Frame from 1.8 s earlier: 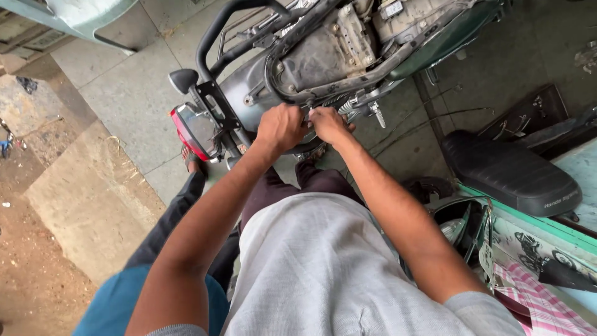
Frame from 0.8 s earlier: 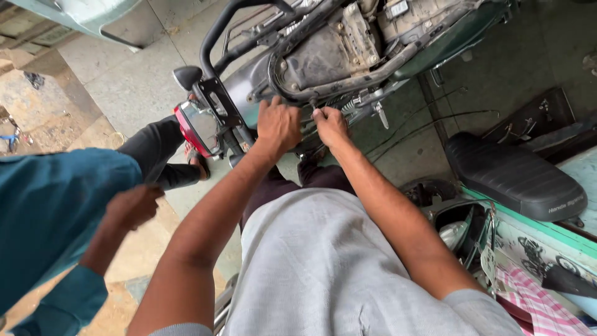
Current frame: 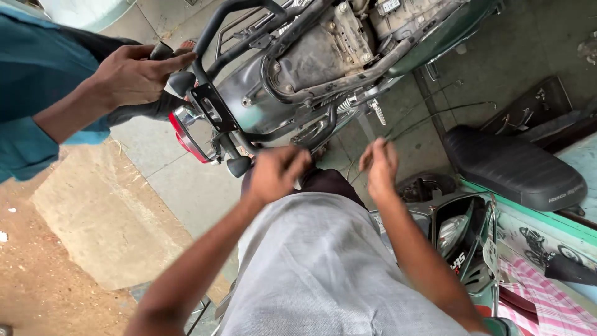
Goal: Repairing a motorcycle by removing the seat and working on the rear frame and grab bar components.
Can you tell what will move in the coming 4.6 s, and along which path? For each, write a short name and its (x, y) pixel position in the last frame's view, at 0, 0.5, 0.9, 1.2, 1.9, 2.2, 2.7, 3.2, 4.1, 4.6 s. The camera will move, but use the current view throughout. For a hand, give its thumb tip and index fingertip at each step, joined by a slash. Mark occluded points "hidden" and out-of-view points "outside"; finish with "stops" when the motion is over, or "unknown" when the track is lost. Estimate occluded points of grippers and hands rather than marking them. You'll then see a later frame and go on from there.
silver L-shaped socket wrench: (381, 143) (314, 120) (312, 116) (311, 112) (308, 110) (309, 111) (307, 111) (310, 112) (326, 148) (297, 108)
left hand: (307, 156)/(304, 159) (317, 125)/(325, 133) (317, 120)/(323, 130) (313, 115)/(321, 125) (311, 113)/(320, 123) (311, 116)/(319, 125) (310, 116)/(316, 124) (313, 116)/(320, 123) (317, 164)/(324, 147) (269, 170)/(276, 166)
right hand: (378, 139)/(372, 149) (326, 142)/(324, 146) (325, 138)/(319, 140) (322, 138)/(317, 141) (311, 135)/(311, 140) (313, 136)/(310, 141) (314, 137)/(317, 137) (316, 135)/(320, 137) (327, 133)/(320, 142) (293, 123)/(304, 121)

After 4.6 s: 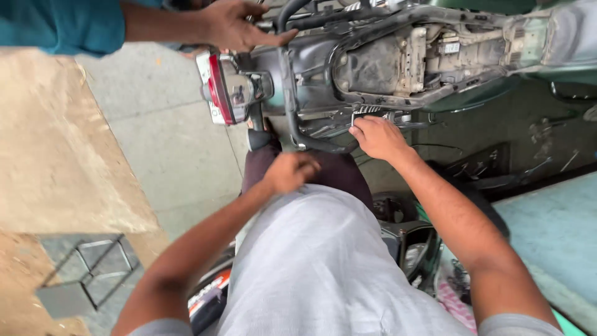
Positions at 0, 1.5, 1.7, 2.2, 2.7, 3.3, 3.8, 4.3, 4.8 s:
left hand: (312, 170)/(317, 167) (347, 127)/(348, 117) (344, 132)/(347, 116) (342, 141)/(348, 116) (346, 141)/(353, 128) (348, 121)/(357, 130) (356, 126)/(361, 129) (354, 121)/(356, 121) (349, 122)/(358, 122)
right hand: (347, 130)/(355, 131) (352, 128)/(356, 126) (351, 125)/(352, 123) (351, 126)/(357, 128) (345, 138)/(347, 130) (351, 134)/(358, 135) (366, 132)/(366, 127) (367, 127)/(375, 124) (351, 130)/(352, 129)

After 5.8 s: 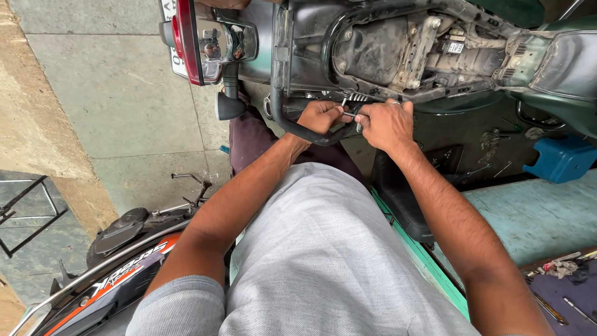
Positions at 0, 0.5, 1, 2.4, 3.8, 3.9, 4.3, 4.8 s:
left hand: (340, 108)/(348, 111) (338, 113)/(350, 106) (331, 117)/(341, 117) (342, 106)/(348, 107) stops
right hand: (356, 117)/(362, 120) (359, 113)/(367, 117) (327, 114)/(333, 109) (363, 115)/(369, 117) (363, 128)/(367, 126) (365, 124)/(369, 123) (365, 126)/(370, 125) (368, 120)/(373, 119)

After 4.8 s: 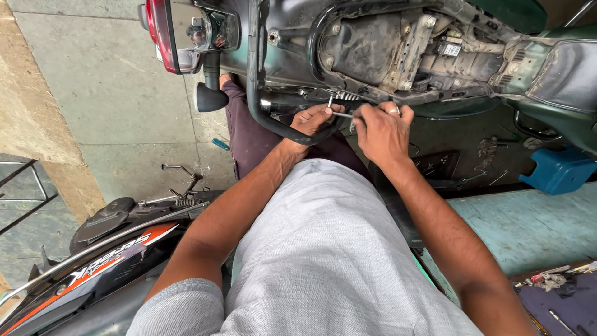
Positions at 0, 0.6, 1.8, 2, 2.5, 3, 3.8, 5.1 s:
silver L-shaped socket wrench: (338, 114) (335, 115) (408, 19) outside outside outside outside outside
left hand: (329, 109)/(339, 108) (326, 104)/(338, 104) (240, 137)/(223, 114) (268, 127)/(225, 85) (262, 93)/(242, 80) (261, 90)/(247, 80) stops
right hand: (354, 120)/(359, 120) (346, 128)/(354, 127) (426, 20)/(402, 45) outside outside outside outside outside

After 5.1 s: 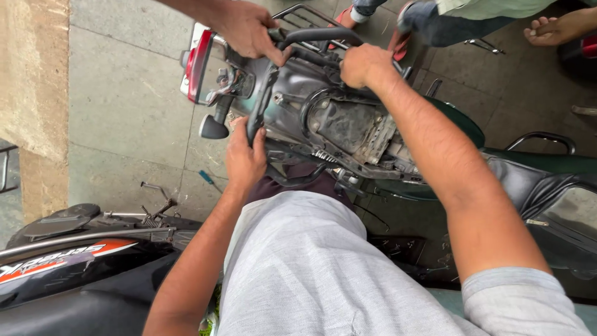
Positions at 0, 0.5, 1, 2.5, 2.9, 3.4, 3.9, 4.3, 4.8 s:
silver L-shaped socket wrench: (341, 82) (343, 73) (344, 65) hidden (343, 75) stops

